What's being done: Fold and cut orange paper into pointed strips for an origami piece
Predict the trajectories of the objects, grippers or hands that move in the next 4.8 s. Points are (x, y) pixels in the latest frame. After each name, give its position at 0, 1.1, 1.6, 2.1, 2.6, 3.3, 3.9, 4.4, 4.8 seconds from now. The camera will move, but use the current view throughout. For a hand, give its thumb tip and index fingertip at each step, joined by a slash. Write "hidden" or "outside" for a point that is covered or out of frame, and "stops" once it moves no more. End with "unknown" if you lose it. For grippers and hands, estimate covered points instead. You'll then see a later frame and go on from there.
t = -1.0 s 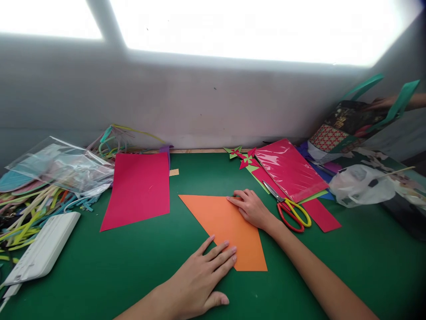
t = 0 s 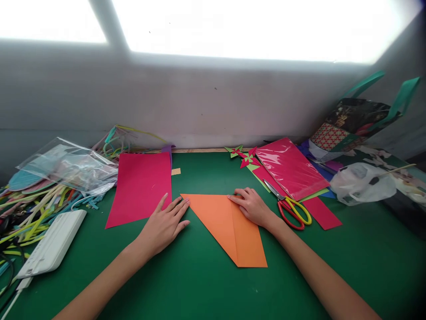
orange paper sheet: (231, 226) (231, 226) (232, 226) (231, 227) (232, 226) (229, 216) (223, 200) (214, 190) (205, 177)
left hand: (189, 222)/(194, 203) (194, 238)/(200, 215) (197, 231)/(202, 214) (196, 223)/(197, 213) (193, 199)/(186, 193) (194, 178)/(195, 168) (216, 201)/(214, 203) (210, 197)/(210, 201) (206, 189)/(205, 198)
right hand: (240, 202)/(228, 197) (240, 202)/(228, 197) (240, 202)/(228, 197) (240, 202)/(228, 197) (242, 200)/(229, 197) (226, 191)/(225, 193) (245, 175)/(241, 171) (288, 212)/(291, 215) (290, 212)/(288, 203)

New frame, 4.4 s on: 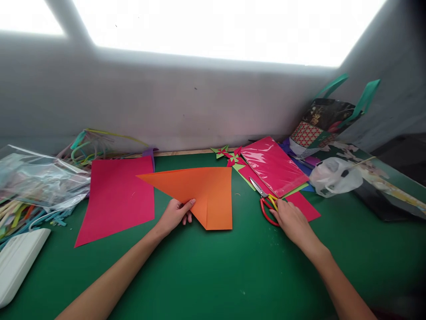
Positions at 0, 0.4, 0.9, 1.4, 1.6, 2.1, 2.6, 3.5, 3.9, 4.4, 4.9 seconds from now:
orange paper sheet: (200, 193) (189, 181) (186, 176) (185, 176) (187, 178) (195, 180) (164, 132) (163, 136) (175, 140) (175, 140) (169, 139)
scissors with red and yellow handles: (268, 200) (268, 195) (244, 179) (239, 178) (236, 181) (237, 184) (224, 216) (211, 210) stops
left hand: (196, 201)/(196, 205) (190, 193)/(191, 202) (189, 190)/(188, 193) (187, 188)/(187, 193) (189, 188)/(188, 195) (200, 198)/(198, 203) (187, 155)/(185, 157) (186, 161)/(186, 166) (192, 165)/(191, 172) (194, 166)/(193, 173) (191, 163)/(190, 170)
right hand: (273, 209)/(277, 211) (275, 209)/(273, 200) (235, 184)/(236, 193) (228, 184)/(229, 183) (225, 188)/(226, 188) (225, 189)/(229, 188) (227, 217)/(210, 224) (206, 211)/(205, 219) stops

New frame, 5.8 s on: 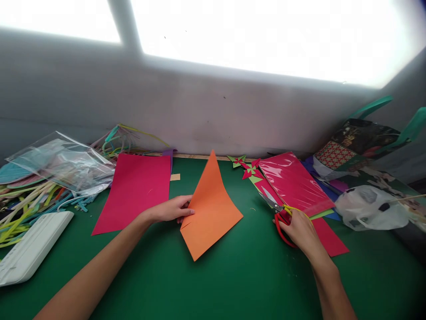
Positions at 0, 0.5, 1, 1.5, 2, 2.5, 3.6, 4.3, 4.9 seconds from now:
orange paper sheet: (210, 213) (212, 236) (216, 231) (215, 245) (217, 239) (219, 225) stops
scissors with red and yellow handles: (280, 212) (271, 208) stops
left hand: (198, 212)/(199, 210) (199, 211)/(205, 202) (197, 251)/(207, 233) (192, 279)/(206, 269) (187, 268)/(203, 252) (191, 240)/(193, 243) (191, 238)/(187, 243) (190, 236)/(192, 217) (187, 235)/(198, 216)
right hand: (277, 218)/(285, 213) (268, 214)/(267, 211) (230, 272)/(225, 267) (253, 283)/(235, 247) (242, 267)/(247, 269) (240, 238)/(242, 237) (240, 243)/(239, 245) (243, 240)/(249, 247) (242, 239)/(248, 245)

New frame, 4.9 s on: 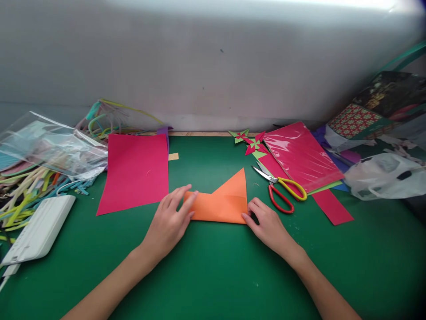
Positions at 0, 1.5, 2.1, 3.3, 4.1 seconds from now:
left hand: (189, 212)/(198, 193) (245, 239)/(245, 215) (240, 243)/(249, 215) unknown
right hand: (245, 213)/(250, 218) (258, 190)/(241, 183) stops

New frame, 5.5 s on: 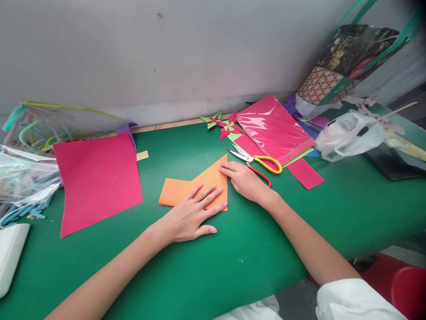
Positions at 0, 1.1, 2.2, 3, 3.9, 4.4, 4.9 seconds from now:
right hand: (232, 174)/(217, 171) (221, 182)/(217, 172) (221, 183)/(217, 172) (222, 179)/(217, 171) (221, 186)/(216, 171) stops

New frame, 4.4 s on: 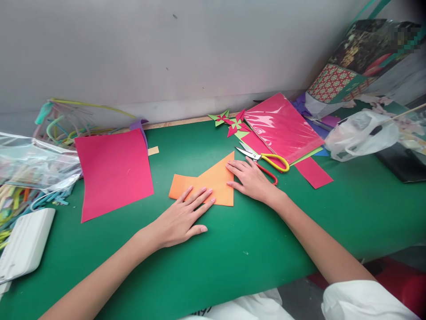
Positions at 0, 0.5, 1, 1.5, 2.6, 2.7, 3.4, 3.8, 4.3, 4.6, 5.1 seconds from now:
left hand: (208, 231)/(217, 200) (179, 227)/(183, 198) (211, 232)/(217, 202) (216, 239)/(222, 208) (223, 217)/(218, 207) (226, 210)/(220, 206) (222, 202)/(233, 190) (223, 202)/(233, 188) (224, 201)/(231, 182) stops
right hand: (228, 181)/(224, 167) (228, 181)/(224, 168) (228, 181)/(224, 167) (228, 221)/(217, 202) (247, 185)/(230, 176) (248, 179)/(229, 172) (245, 177)/(228, 173) (246, 178)/(228, 173) (243, 205)/(224, 204) (246, 206)/(224, 205) (248, 205)/(226, 207)

